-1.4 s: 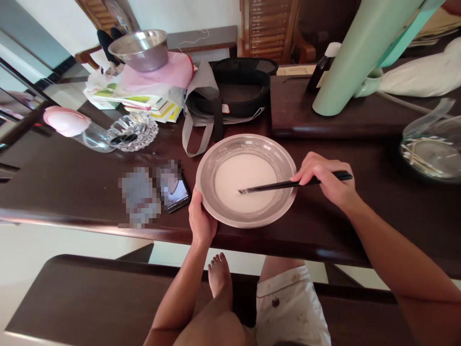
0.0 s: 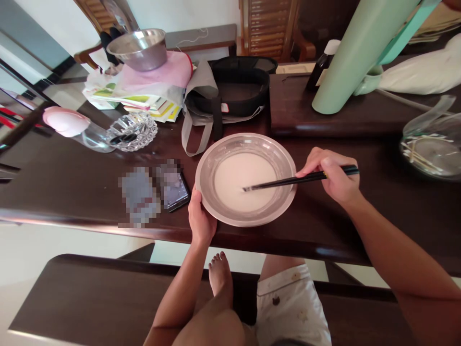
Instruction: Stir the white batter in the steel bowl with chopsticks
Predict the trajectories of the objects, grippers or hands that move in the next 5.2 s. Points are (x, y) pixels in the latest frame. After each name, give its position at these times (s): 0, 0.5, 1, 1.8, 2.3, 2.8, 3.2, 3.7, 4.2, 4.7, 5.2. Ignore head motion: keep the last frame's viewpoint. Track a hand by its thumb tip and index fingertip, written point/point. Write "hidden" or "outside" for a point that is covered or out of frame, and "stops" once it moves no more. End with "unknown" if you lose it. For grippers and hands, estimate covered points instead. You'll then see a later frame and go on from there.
pair of black chopsticks: (300, 179) (282, 184) (295, 173) (307, 173) (304, 172) (284, 179) (282, 179) (295, 172) (292, 182) (286, 174) (296, 179)
right hand: (317, 160)/(297, 176) (299, 173)/(287, 183) (310, 162)/(294, 173) (324, 146)/(317, 173) (322, 154)/(326, 157) (305, 164)/(299, 179) (301, 166)/(292, 179) (311, 159)/(300, 175) (308, 163)/(295, 176) (300, 168)/(288, 176) (310, 162)/(295, 175)

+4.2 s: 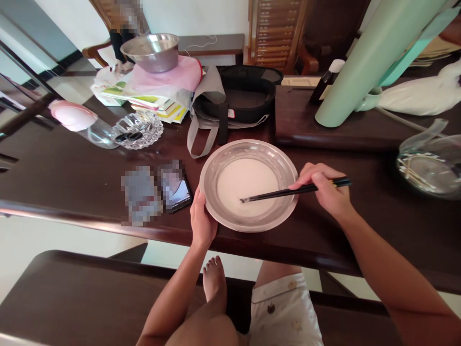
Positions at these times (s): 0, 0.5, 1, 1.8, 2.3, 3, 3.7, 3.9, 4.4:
pair of black chopsticks: (295, 190) (290, 182) (300, 188) (289, 191) (293, 183) (293, 182) (300, 186) (288, 189) (294, 182)
right hand: (312, 173)/(299, 185) (304, 177)/(292, 184) (314, 173)/(299, 183) (303, 180)/(292, 190) (305, 177)/(292, 186) (305, 176)/(292, 185) (310, 176)/(295, 186) (301, 182)/(290, 189) (305, 178)/(292, 186)

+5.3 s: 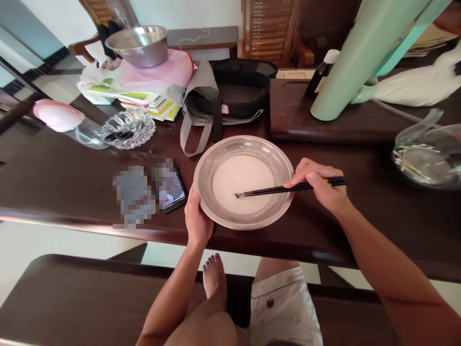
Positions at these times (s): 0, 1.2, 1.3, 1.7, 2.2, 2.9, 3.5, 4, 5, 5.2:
pair of black chopsticks: (290, 187) (283, 181) (293, 181) (294, 185) (282, 187) (282, 188) (293, 187) (283, 183) (286, 189) (291, 180)
right hand: (304, 173)/(288, 186) (295, 176)/(284, 183) (305, 170)/(290, 182) (307, 169)/(291, 182) (295, 179)/(284, 186) (296, 178)/(285, 187) (306, 171)/(292, 185) (296, 176)/(285, 184) (300, 175)/(287, 187) (303, 172)/(290, 184)

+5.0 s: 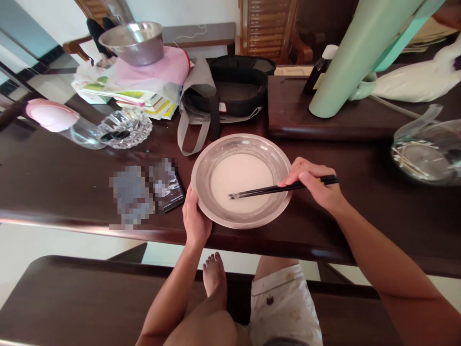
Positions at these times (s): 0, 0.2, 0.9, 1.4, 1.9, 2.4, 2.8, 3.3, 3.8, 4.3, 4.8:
pair of black chopsticks: (284, 187) (289, 179) (291, 180) (287, 188) (285, 181) (292, 186) (290, 187) (284, 178) (294, 183) (282, 184) (293, 182)
right hand: (299, 174)/(285, 185) (301, 170)/(288, 182) (304, 168)/(291, 183) (300, 173)/(291, 188) (297, 172)/(289, 185) (305, 169)/(294, 186) (303, 169)/(293, 186) (297, 172)/(287, 184) (307, 167)/(294, 184) (296, 175)/(285, 185) (306, 167)/(292, 181)

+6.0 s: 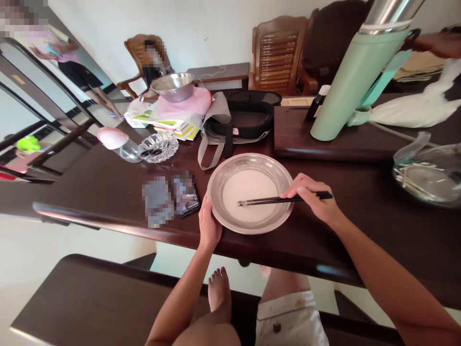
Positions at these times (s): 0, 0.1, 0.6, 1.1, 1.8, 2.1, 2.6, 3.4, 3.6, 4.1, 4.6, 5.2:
pair of black chopsticks: (285, 199) (286, 193) (295, 195) (283, 197) (283, 198) (287, 198) (288, 191) (294, 193) (284, 192) (293, 195) (283, 195) (289, 198)
right hand: (297, 188)/(288, 199) (296, 188)/(288, 198) (305, 180)/(293, 194) (295, 187)/(285, 196) (295, 187)/(286, 196) (299, 185)/(288, 195) (298, 184)/(288, 194) (302, 182)/(290, 194) (294, 188)/(285, 196) (303, 182)/(291, 195) (294, 189)/(284, 197) (300, 185)/(289, 197)

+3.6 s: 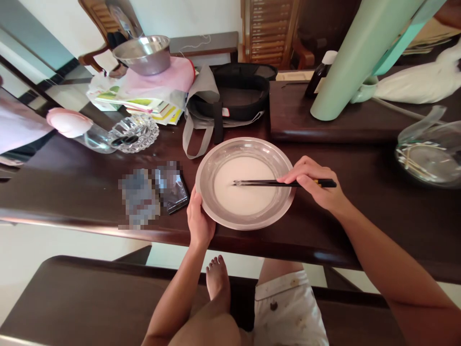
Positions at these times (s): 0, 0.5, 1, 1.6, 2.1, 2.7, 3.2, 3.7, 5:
pair of black chopsticks: (285, 183) (295, 186) (283, 186) (291, 189) (285, 183) (284, 189) (291, 181) (290, 189) (294, 185)
right hand: (297, 177)/(286, 186) (308, 170)/(293, 186) (296, 178)/(285, 188) (304, 174)/(290, 188) (297, 177)/(286, 187) (297, 178)/(287, 190) (302, 173)/(290, 186) (303, 174)/(290, 189) (304, 170)/(293, 188)

